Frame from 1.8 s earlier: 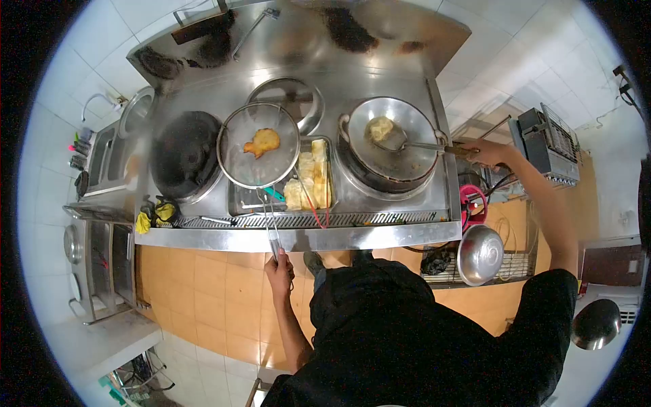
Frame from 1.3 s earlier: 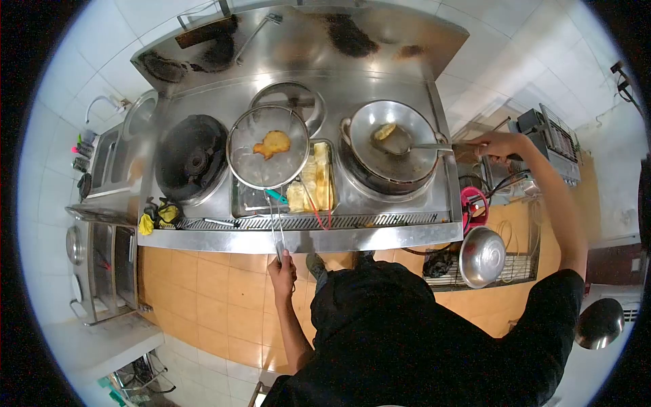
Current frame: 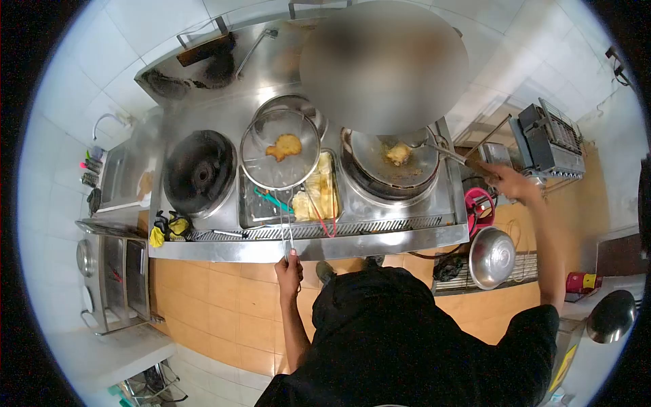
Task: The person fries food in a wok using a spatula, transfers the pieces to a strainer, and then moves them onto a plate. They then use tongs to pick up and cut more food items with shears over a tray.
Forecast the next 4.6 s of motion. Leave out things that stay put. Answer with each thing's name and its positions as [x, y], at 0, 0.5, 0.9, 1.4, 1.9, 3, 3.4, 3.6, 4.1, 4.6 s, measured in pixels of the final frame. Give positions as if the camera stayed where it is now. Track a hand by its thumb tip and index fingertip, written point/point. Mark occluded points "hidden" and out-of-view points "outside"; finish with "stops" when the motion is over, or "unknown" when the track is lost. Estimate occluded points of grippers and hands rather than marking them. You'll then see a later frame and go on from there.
wire mesh strainer: [281, 165] [289, 164] [294, 169] [304, 159] [391, 143] [394, 151] [393, 152] [382, 144] [360, 137] [376, 133]
metal spatula with wooden handle: [451, 155] [430, 176] [412, 182] [413, 177] [458, 181] [452, 177] [443, 178] [442, 172] [443, 174] [436, 185]
golden-brown fried fritter: [285, 147] [294, 145] [298, 150] [311, 138] [401, 127] [406, 136] [404, 136] [391, 128] [368, 120] [385, 117]
left hand: [293, 248]/[296, 263] [295, 247]/[297, 262] [298, 250]/[299, 265] [303, 244]/[304, 260] [358, 214]/[355, 232] [363, 212]/[360, 229] [365, 214]/[362, 231] [356, 206]/[355, 223] [341, 209]/[341, 227] [349, 212]/[349, 229]
right hand: [488, 179]/[481, 162] [452, 212]/[452, 195] [427, 230]/[429, 209] [421, 232]/[427, 211] [451, 235]/[459, 217] [448, 234]/[456, 214] [447, 232]/[453, 213] [444, 227]/[453, 206] [445, 223]/[448, 205] [443, 233]/[443, 217]

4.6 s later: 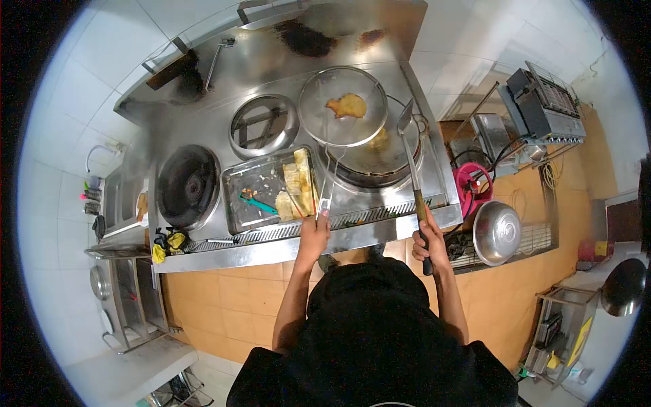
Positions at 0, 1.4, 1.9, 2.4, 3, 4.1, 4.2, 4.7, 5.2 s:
wire mesh strainer: [341, 124] [348, 133] [337, 132] [352, 143] [353, 136] [360, 140] [359, 145] [363, 145] [310, 123]
metal spatula with wooden handle: [412, 170] [426, 163] [423, 162] [423, 161] [425, 161] [428, 160] [429, 160] [430, 162] [423, 166]
golden-brown fried fritter: [348, 106] [346, 114] [352, 117] [345, 125] [338, 110] [353, 127] [351, 134] [362, 128] [317, 108]
left hand: [324, 209]/[326, 226] [335, 208]/[335, 227] [328, 207]/[328, 228] [333, 211]/[334, 230] [334, 211]/[335, 230] [336, 210]/[338, 231] [335, 208]/[337, 229] [335, 210]/[334, 231] [300, 197]/[304, 216]
right hand: [424, 221]/[424, 203] [433, 216]/[434, 198] [431, 213]/[432, 196] [431, 212]/[432, 194] [432, 212]/[434, 194] [433, 213]/[434, 194] [435, 211]/[435, 194] [435, 213]/[437, 195] [430, 215]/[432, 196]

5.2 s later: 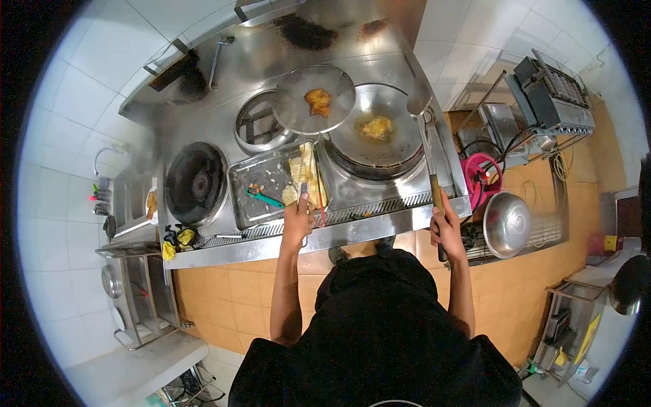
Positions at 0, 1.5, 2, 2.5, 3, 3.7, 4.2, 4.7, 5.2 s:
wire mesh strainer: [312, 117] [282, 118] [289, 101] [357, 119] [363, 129] [362, 131] [348, 130] [349, 127] [361, 131]
metal spatula with wooden handle: [428, 158] [356, 119] [422, 138] [456, 149] [448, 150] [447, 153] [421, 150] [431, 156] [440, 145]
golden-brown fried fritter: [318, 102] [289, 107] [296, 85] [366, 105] [357, 111] [357, 109] [349, 112] [348, 106] [353, 112]
left hand: [305, 191]/[309, 210] [272, 159]/[271, 175] [278, 174]/[281, 191] [337, 188]/[337, 206] [343, 199]/[341, 217] [344, 200]/[344, 219] [339, 203]/[338, 219] [343, 208]/[345, 227] [365, 207]/[366, 225]
right hand: [435, 208]/[439, 188] [384, 151]/[380, 128] [432, 187]/[438, 162] [459, 197]/[466, 179] [456, 197]/[460, 177] [452, 199]/[458, 179] [437, 202]/[438, 181] [447, 212]/[445, 190] [458, 202]/[455, 177]

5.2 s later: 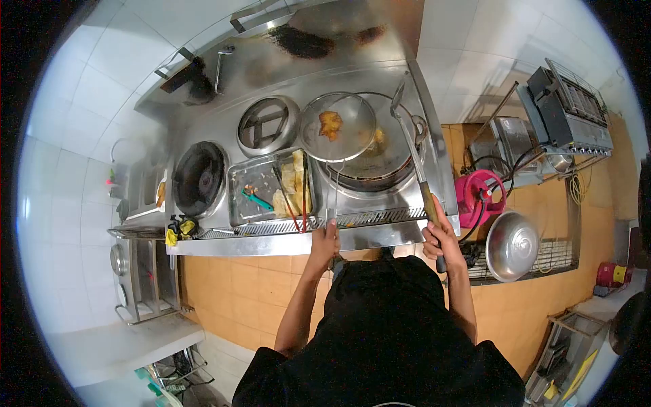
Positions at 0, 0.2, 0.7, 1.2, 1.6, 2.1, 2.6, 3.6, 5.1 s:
wire mesh strainer: [338, 143] [331, 144] [332, 143] [297, 123] [301, 119] [289, 115] [280, 120] [282, 123] [315, 122]
metal spatula with wooden handle: [416, 161] [420, 157] [424, 156] [420, 150] [401, 141] [373, 149] [377, 136] [380, 127] [423, 137]
golden-brown fried fritter: [331, 124] [338, 127] [334, 123] [294, 102] [299, 100] [287, 95] [277, 99] [280, 102] [316, 103]
pale yellow battered fritter: [376, 139] [376, 139] [376, 139] [364, 136] [363, 138] [343, 125] [344, 128] [346, 137] [352, 139]
left hand: [335, 219]/[335, 237] [326, 218]/[328, 234] [329, 218]/[331, 236] [302, 205]/[306, 225] [298, 201]/[301, 217] [282, 196]/[285, 214] [276, 201]/[278, 219] [276, 201]/[281, 218] [299, 198]/[299, 214]
right hand: [429, 223]/[432, 196] [433, 220]/[435, 193] [441, 213]/[441, 190] [463, 158]/[448, 142] [440, 136]/[426, 129] [406, 166]/[398, 149] [413, 156]/[399, 135] [418, 146]/[406, 126] [466, 170]/[454, 145]

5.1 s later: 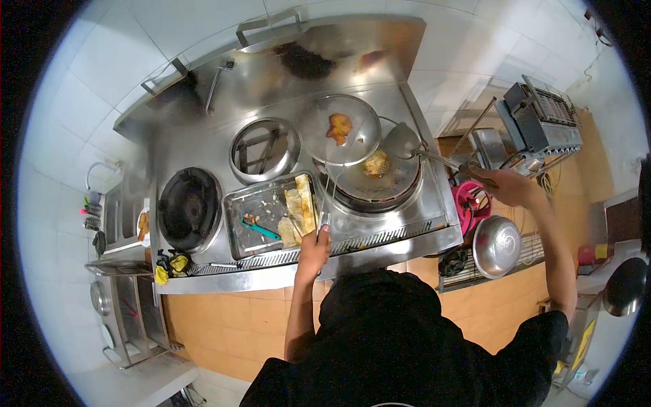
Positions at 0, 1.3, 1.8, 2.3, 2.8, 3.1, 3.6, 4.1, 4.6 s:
wire mesh strainer: [338, 147] [362, 156] [356, 155] [360, 154] [362, 155] [367, 153] [344, 150] [349, 147] [361, 152]
metal spatula with wooden handle: [446, 161] [412, 199] [411, 198] [411, 196] [409, 195] stops
golden-brown fried fritter: [339, 127] [362, 139] [350, 136] [353, 135] [351, 138] [357, 135] [343, 133] [355, 131] [363, 135]
left hand: [325, 225]/[327, 242] [339, 234]/[338, 251] [335, 234]/[335, 250] [342, 234]/[341, 251] [343, 233]/[341, 252] [339, 231]/[338, 249] [333, 229]/[336, 237] stops
right hand: [485, 187]/[472, 167] [439, 238]/[436, 216] [438, 236]/[433, 214] [437, 236]/[433, 215] [435, 236]/[430, 215] stops

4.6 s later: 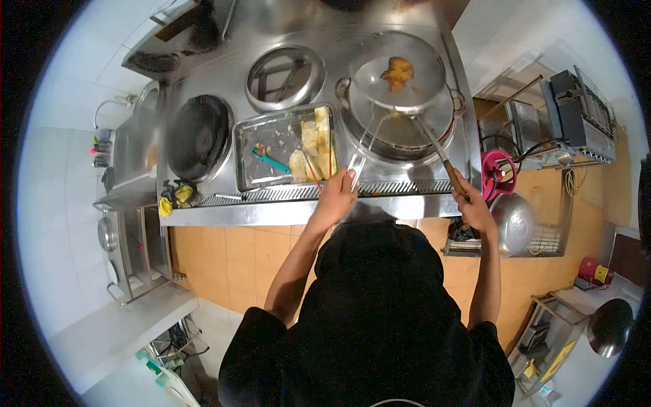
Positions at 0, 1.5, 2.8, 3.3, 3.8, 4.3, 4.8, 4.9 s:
wire mesh strainer: [392, 91] [388, 89] [384, 95] [385, 74] [381, 98] [381, 101] [389, 82] [383, 101]
metal spatula with wooden handle: [435, 144] [438, 145] [440, 150] [440, 152] stops
golden-brown fried fritter: [398, 72] [392, 66] [393, 67] [397, 39] [390, 73] [395, 67] [405, 42] [403, 34]
left hand: [352, 171]/[352, 183] [346, 173]/[346, 184] [349, 176]/[348, 188] [348, 178]/[351, 185] [349, 180]/[349, 189] [350, 179]/[352, 190] [351, 184]/[354, 197] [352, 180]/[352, 189]

